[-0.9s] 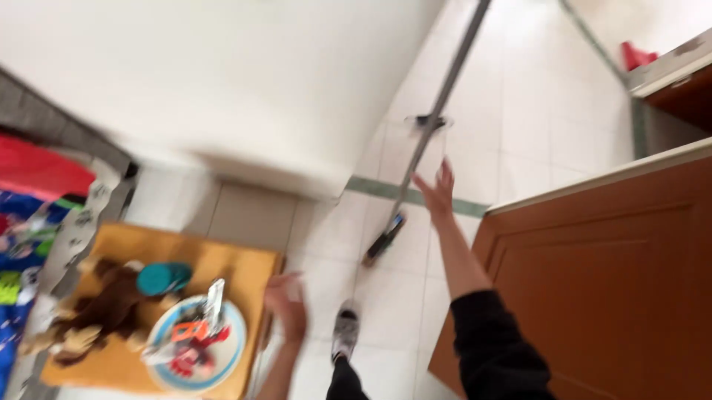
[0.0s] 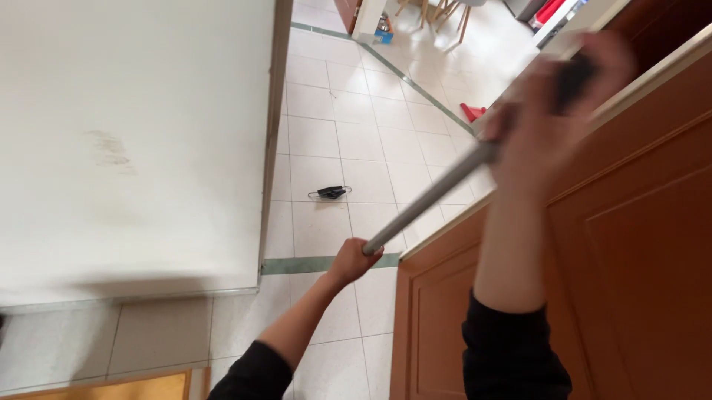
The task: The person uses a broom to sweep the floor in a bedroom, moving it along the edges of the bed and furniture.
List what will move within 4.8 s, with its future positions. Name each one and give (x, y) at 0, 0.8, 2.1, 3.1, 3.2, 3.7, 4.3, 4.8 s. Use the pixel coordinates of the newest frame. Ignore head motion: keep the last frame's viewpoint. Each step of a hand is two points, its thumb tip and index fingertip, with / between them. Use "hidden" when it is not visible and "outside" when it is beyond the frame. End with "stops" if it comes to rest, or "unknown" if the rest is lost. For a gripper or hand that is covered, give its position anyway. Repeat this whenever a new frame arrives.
broom with gray handle: (417, 208) (231, 288) (351, 211) (306, 185) (315, 263) stops
small wooden nightstand: (111, 391) (111, 391) (111, 391) (111, 391) (111, 391) (111, 391) outside outside
left hand: (382, 250)/(368, 261) (212, 296)/(196, 289) (363, 218)/(358, 232) (253, 342)/(247, 340) (220, 396)/(218, 394) outside outside outside
right hand: (542, 61)/(573, 46) (310, 223)/(314, 243) (396, 131)/(407, 133) (289, 148)/(310, 124) (267, 212)/(277, 186) outside (197, 382)/(200, 398) (196, 375)/(200, 392)

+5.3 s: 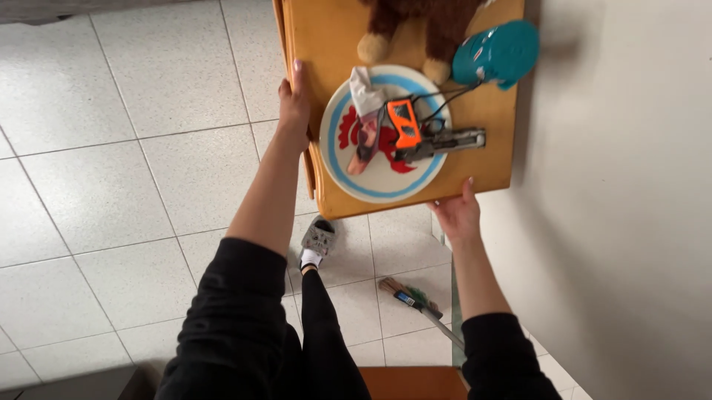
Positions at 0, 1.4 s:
right hand: (472, 178)/(453, 168) (543, 390)/(538, 361)

